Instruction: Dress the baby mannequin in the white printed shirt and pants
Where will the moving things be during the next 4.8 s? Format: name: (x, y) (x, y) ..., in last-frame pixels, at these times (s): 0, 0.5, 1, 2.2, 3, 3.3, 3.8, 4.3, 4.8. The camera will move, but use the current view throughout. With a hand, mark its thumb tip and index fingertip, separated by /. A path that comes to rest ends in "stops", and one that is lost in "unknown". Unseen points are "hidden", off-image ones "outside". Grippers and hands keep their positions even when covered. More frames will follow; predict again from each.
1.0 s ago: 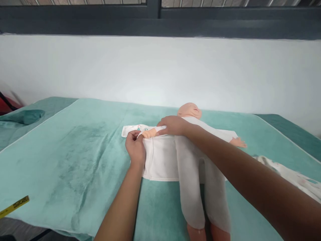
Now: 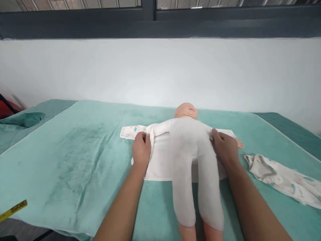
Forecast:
baby mannequin: (192, 151) (188, 148) (178, 147) hidden (178, 155) (177, 154) (172, 154) (163, 155) (160, 153)
white printed baby shirt: (167, 154) (164, 152) (164, 143) (176, 148) (172, 150) (169, 142) (203, 163) (186, 157) (196, 155)
left hand: (148, 136)/(148, 136) (155, 140)/(151, 136) (167, 124)/(171, 123) (162, 176)/(167, 170) (168, 185)/(168, 172) (189, 175)/(186, 157) (202, 132)/(206, 122) (189, 125)/(196, 125) (188, 131)/(191, 125)
right hand: (214, 128)/(215, 141) (205, 131)/(202, 137) (197, 139)/(195, 133) unknown

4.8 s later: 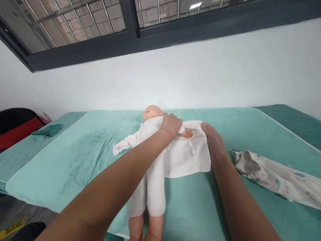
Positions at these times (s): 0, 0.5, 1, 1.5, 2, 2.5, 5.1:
white printed baby shirt: (178, 153) (175, 142) (160, 146) (157, 145) (155, 145) (157, 145) (164, 139)
left hand: (175, 131)/(178, 125) (167, 122)/(173, 123) (153, 130)/(156, 130) (153, 157)/(154, 149) (152, 161)/(156, 158) (157, 169)/(164, 168) (131, 153)/(131, 147)
right hand: (201, 124)/(196, 125) (182, 149)/(175, 129) (183, 138)/(179, 140) (172, 163)/(181, 170) (171, 179)/(174, 171) (190, 184)/(188, 183) (100, 205)/(103, 210)

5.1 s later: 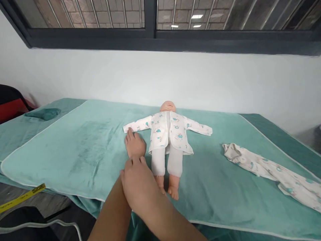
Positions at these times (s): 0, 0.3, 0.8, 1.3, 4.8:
right hand: (121, 177)/(122, 181) (123, 168)/(129, 168) (118, 180)/(120, 183) (129, 186)/(124, 176) (125, 167)/(124, 167)

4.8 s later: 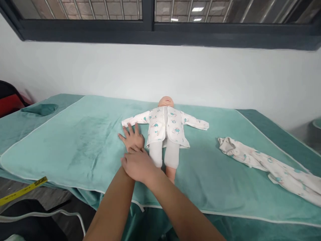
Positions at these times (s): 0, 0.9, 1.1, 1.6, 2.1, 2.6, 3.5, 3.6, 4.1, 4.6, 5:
white printed baby pants: (271, 167) (262, 178) (206, 176) (146, 157) (150, 147) (161, 153) (149, 164) (149, 171) (147, 213) outside outside
left hand: (140, 135)/(137, 125) (145, 141)/(145, 134) (176, 148)/(173, 126) (118, 117)/(101, 116) (118, 89)/(125, 99) (159, 128)/(151, 140) (134, 134)/(147, 124) (133, 132)/(147, 125) (159, 159)/(166, 154) outside outside
right hand: (124, 159)/(122, 159) (216, 154)/(220, 160) (178, 135)/(183, 138) (145, 139)/(168, 131) (156, 147)/(170, 139) (163, 94)/(153, 122) (164, 129)/(155, 135) (161, 147)/(154, 150) (164, 179)/(155, 174) outside outside

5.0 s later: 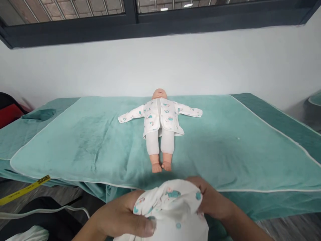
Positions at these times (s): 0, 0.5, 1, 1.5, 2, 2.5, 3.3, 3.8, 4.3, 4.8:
white printed baby pants: (168, 213) (163, 186) (166, 164) (166, 157) (164, 157) (157, 156) (154, 154) (154, 151) (155, 150) (158, 148)
left hand: (153, 232)/(172, 219) (170, 162)/(172, 162) (172, 139)/(172, 140) (172, 129)/(171, 132) (160, 129)/(160, 134) (155, 121)/(157, 125) (149, 129)/(150, 129) (151, 127)/(153, 126) (150, 128)/(154, 127) (158, 137)/(160, 135)
right hand: (188, 223)/(183, 214) (174, 167)/(170, 165) (178, 145)/(174, 143) (179, 130)/(176, 130) (179, 133)/(177, 130) (156, 135)/(156, 128) (151, 138)/(148, 134) (152, 142)/(148, 138) (152, 139)/(149, 138) (154, 133)/(151, 131)

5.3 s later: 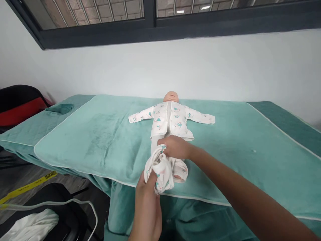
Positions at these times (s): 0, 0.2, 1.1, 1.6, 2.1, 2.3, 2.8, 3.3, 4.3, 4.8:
white printed baby pants: (165, 169) (162, 170) (163, 164) (161, 156) (166, 156) (166, 156) (165, 155) (163, 162) (166, 154) (168, 144)
left hand: (158, 167)/(155, 157) (153, 172)/(150, 163) (149, 163)/(149, 160) (144, 147)/(146, 138) (163, 132)/(162, 128) (144, 122)/(145, 124) (154, 139)/(155, 139) (152, 151)/(152, 152) (159, 137)/(159, 139) (159, 117)/(158, 119)
right hand: (162, 155)/(162, 153) (161, 157)/(162, 156) (162, 162)/(165, 154) (162, 144)/(166, 140) (172, 132)/(174, 131) (187, 123)/(188, 125) (185, 140)/(183, 140) (177, 157)/(178, 155) (180, 132)/(177, 120) (181, 117)/(178, 114)

